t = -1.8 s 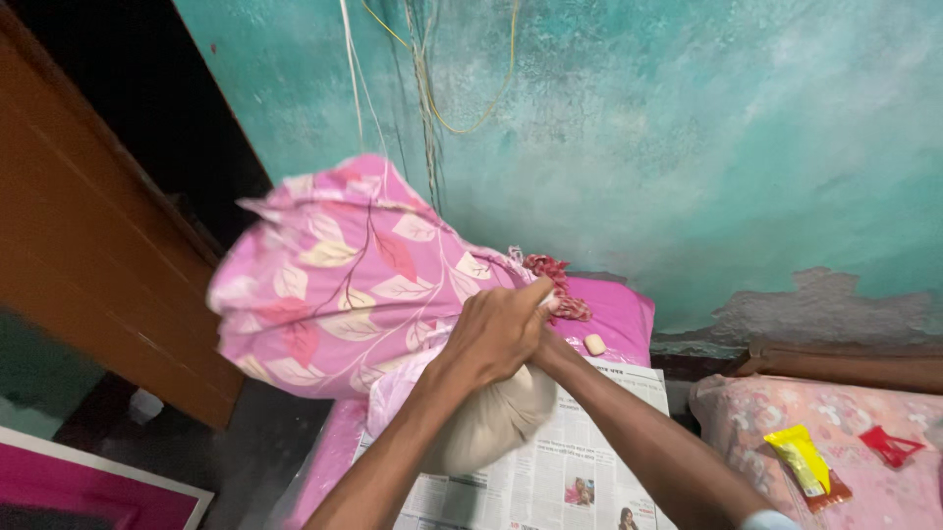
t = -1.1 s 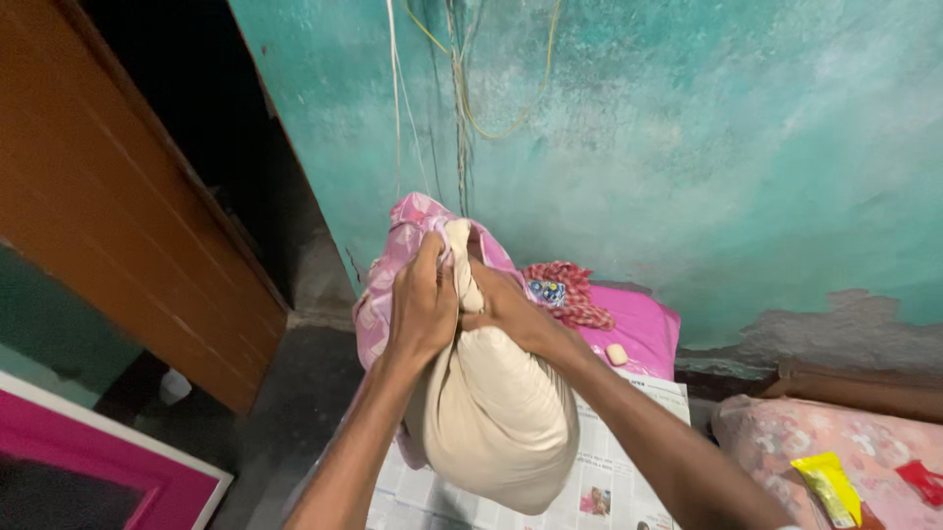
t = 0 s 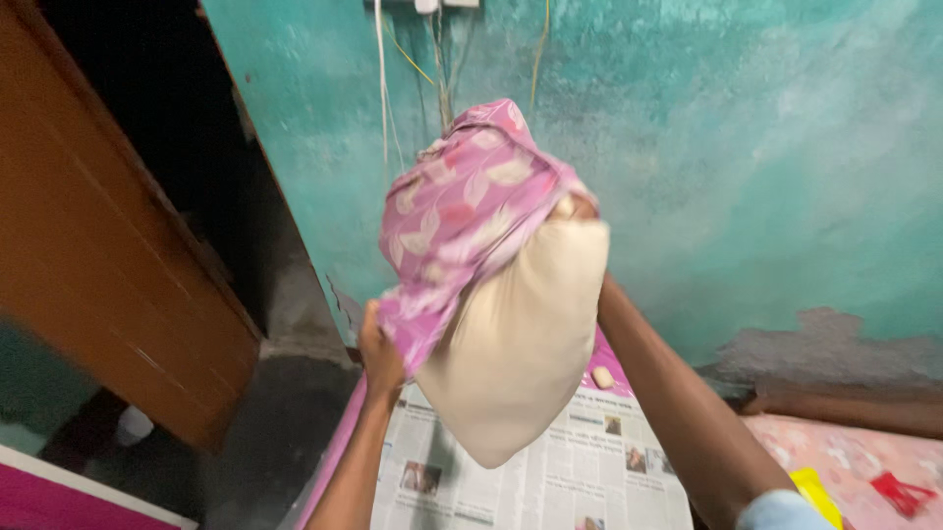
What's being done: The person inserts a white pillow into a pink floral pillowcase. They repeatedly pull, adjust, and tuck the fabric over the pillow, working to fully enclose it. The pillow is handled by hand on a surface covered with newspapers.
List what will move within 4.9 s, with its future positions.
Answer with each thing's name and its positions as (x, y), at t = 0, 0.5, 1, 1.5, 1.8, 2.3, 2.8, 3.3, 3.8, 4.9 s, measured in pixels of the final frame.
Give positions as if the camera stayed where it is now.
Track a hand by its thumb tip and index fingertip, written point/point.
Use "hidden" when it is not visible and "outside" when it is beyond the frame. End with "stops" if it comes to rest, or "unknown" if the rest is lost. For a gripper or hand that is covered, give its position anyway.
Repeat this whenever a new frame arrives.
cream white pillow: (519, 339) (565, 326) (514, 355) (387, 482) (382, 513) (373, 503) (402, 476) (399, 484) (400, 469) (450, 494)
pink floral pillowcase: (464, 213) (514, 238) (442, 334) (472, 382) (463, 396) (454, 391) (426, 376) (462, 390) (470, 376) (478, 375)
left hand: (402, 310)/(400, 307) (473, 311)/(478, 322) (436, 340)/(443, 320) (387, 452)/(370, 462) (365, 491)/(321, 499) (384, 500)/(369, 459) (461, 434)/(450, 429) outside/(474, 470) (506, 421)/(509, 397) (415, 428)/(426, 416)
right hand: (541, 208)/(536, 202) (587, 208)/(584, 195) (539, 209)/(542, 190) (470, 428)/(476, 421) (431, 496)/(439, 471) (417, 450)/(418, 453) (454, 448)/(462, 436) (519, 460)/(507, 472) (441, 447)/(452, 413) (495, 522)/(502, 514)

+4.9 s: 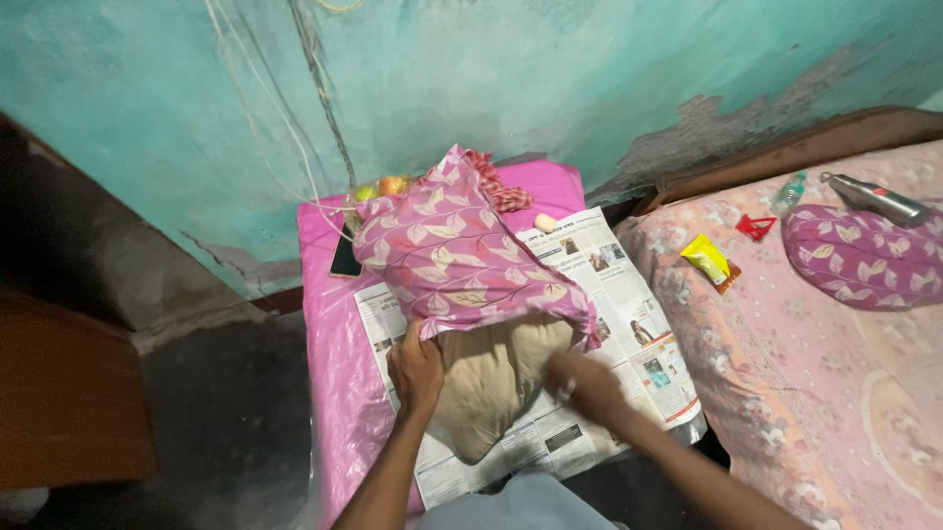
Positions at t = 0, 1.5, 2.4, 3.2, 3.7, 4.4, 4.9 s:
cream white pillow: (489, 375) (527, 317) (587, 297) (594, 339) (647, 298) (646, 326) (645, 328)
pink floral pillowcase: (464, 258) (472, 181) (477, 208) (490, 282) (527, 298) (557, 323) (554, 324)
left hand: (425, 336)/(428, 321) (549, 204)/(559, 188) (595, 199)/(577, 216) (538, 335)/(525, 324) (664, 297)/(656, 295) (662, 440)/(672, 414) (698, 461)/(706, 440)
right hand: (542, 376)/(546, 366) (547, 209)/(532, 194) (566, 215)/(544, 208) (637, 343)/(632, 337) (538, 338)/(525, 328) (559, 353)/(537, 344) (580, 382)/(555, 372)

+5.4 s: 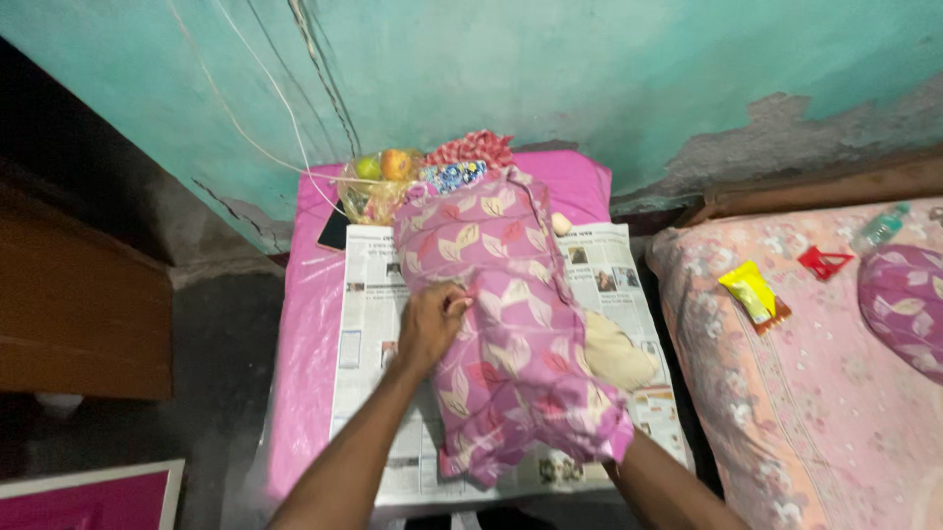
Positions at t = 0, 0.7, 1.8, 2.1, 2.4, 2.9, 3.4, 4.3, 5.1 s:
cream white pillow: (611, 350) (641, 340) (557, 369) (554, 360) (540, 361) (559, 357) (533, 402) (458, 348) (492, 287)
pink floral pillowcase: (501, 317) (497, 265) (508, 271) (514, 260) (514, 254) (505, 217) (493, 274) (485, 239) (421, 284)
left hand: (464, 302)/(463, 296) (546, 322)/(559, 317) (445, 224)/(444, 221) (470, 223)/(471, 220) (466, 216)/(467, 214) (524, 253)/(530, 248) (512, 225)/(517, 221) (420, 242)/(402, 245) (438, 236)/(420, 206)
right hand: (519, 363)/(498, 347) (496, 247)/(478, 236) (523, 255)/(494, 248) (512, 252)/(484, 247) (521, 214)/(498, 203) (526, 195)/(503, 186) (511, 200)/(485, 200) (510, 249)/(481, 260) (479, 324)/(503, 279)

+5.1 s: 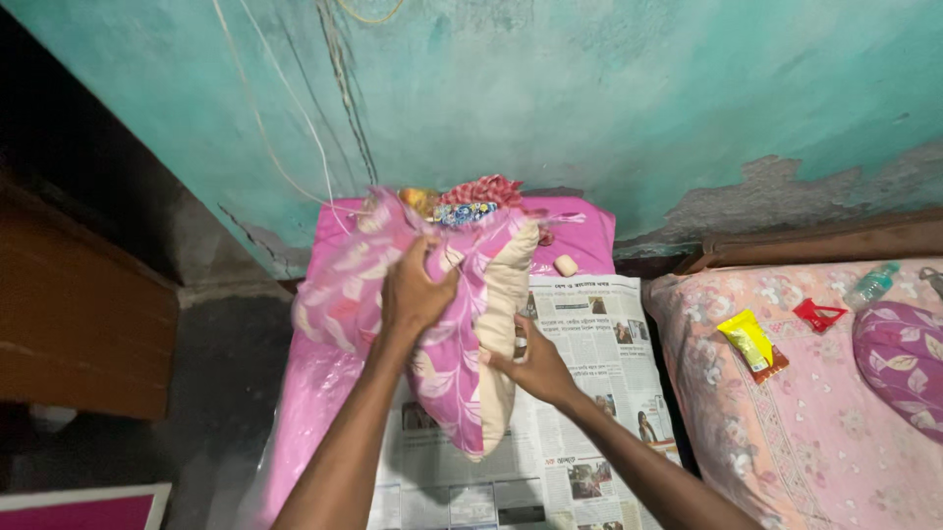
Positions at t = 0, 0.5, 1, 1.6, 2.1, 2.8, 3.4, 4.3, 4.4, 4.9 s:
cream white pillow: (501, 324) (516, 404) (538, 324) (425, 382) (475, 418) (468, 478) (470, 452) (458, 435) (461, 436) (470, 437)
pink floral pillowcase: (435, 317) (432, 313) (398, 298) (403, 289) (438, 314) (453, 333) (441, 315) (400, 310) (397, 310) (378, 297)
left hand: (454, 273)/(438, 243) (504, 387)/(472, 337) (484, 286)/(491, 273) (572, 342)/(582, 343) (358, 298)/(339, 287) (386, 301)/(386, 299) (399, 298)/(399, 297) (351, 318)/(353, 318) (354, 325)/(357, 327) (456, 314)/(456, 319)
right hand: (485, 359)/(510, 316) (539, 379)/(538, 381) (463, 343)/(457, 333) (476, 355)/(469, 345) (484, 365)/(476, 348) (516, 395)/(510, 380) (459, 355)/(456, 340) (408, 362)/(403, 343) (409, 361)/(404, 342) (440, 356)/(432, 337)

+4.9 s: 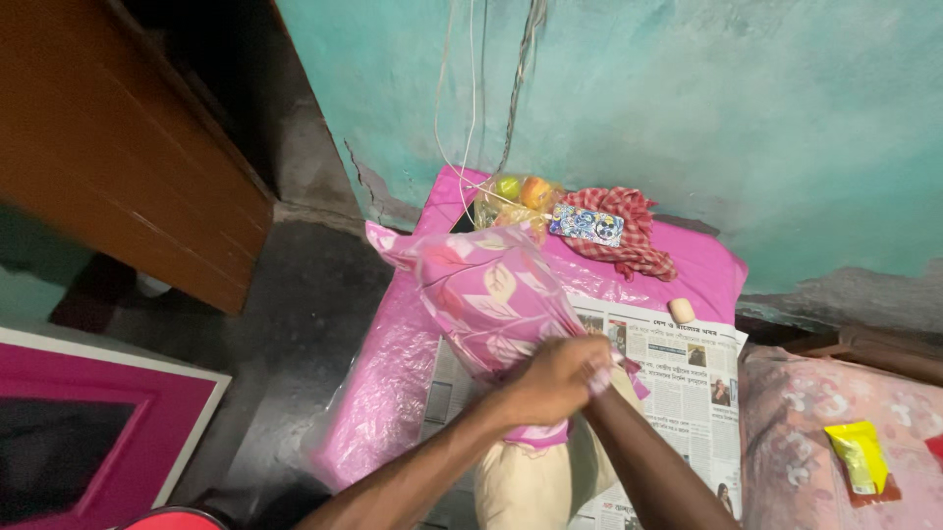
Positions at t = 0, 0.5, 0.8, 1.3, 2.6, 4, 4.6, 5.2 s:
cream white pillow: (538, 474) (531, 485) (549, 496) (546, 502) (520, 495) (494, 497) (527, 368) (507, 296)
pink floral pillowcase: (494, 302) (554, 352) (562, 359) (560, 372) (541, 353) (423, 369) (432, 460) (484, 405)
left hand: (604, 368)/(600, 373) (531, 318)/(539, 283) (519, 304)/(518, 296) (553, 313)/(559, 310) (555, 370)/(560, 352) (427, 511)/(398, 474) (441, 214)/(429, 219) (374, 250)/(389, 224)
right hand: (527, 376)/(522, 352) (537, 364)/(532, 337) (555, 378)/(549, 348) (544, 379)/(541, 347) (500, 370)/(499, 330) (516, 361)/(537, 370) (667, 291)/(665, 280) (623, 219)/(628, 200)

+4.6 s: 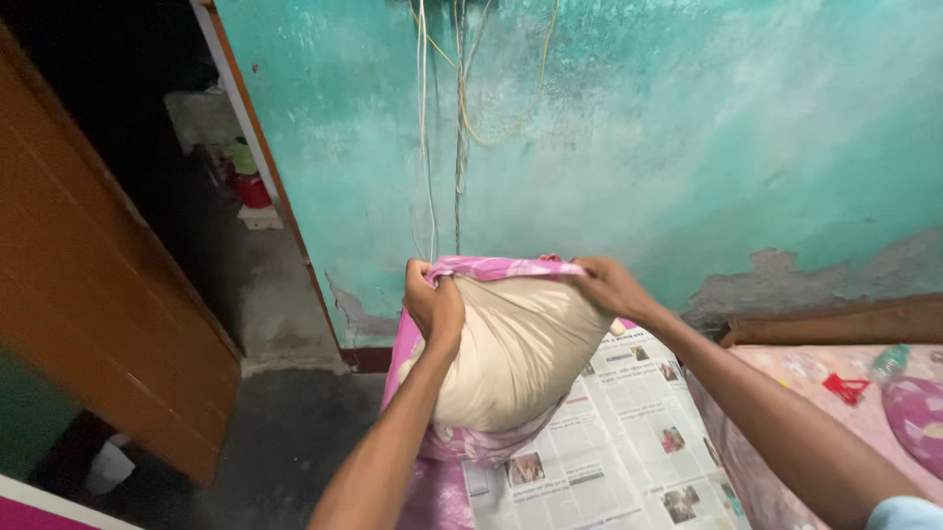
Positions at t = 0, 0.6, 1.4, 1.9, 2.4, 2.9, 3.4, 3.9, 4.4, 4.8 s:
cream white pillow: (513, 350) (486, 322) (486, 296) (539, 316) (559, 366) (517, 292) (508, 273) (574, 259) (615, 309) hidden
pink floral pillowcase: (471, 434) (491, 400) (481, 387) (462, 370) (477, 380) (459, 280) (485, 311) (508, 318) (570, 392) (618, 415)
left hand: (440, 271)/(434, 276) (398, 310)/(403, 294) (468, 361)/(471, 386) (389, 268)/(391, 287) (413, 252)/(423, 256) (491, 324)/(475, 332) (451, 250)/(451, 259) (597, 365)/(620, 350) (609, 291)/(598, 297) (594, 330)/(587, 330)
right hand: (571, 281)/(570, 279) (538, 261)/(538, 251) (549, 251)/(547, 251) (575, 329)/(561, 298) (475, 345)/(466, 298) (511, 216)/(495, 219) (510, 249)/(505, 256) (558, 275)/(562, 259) (626, 354)/(631, 312) (733, 366)/(743, 353)

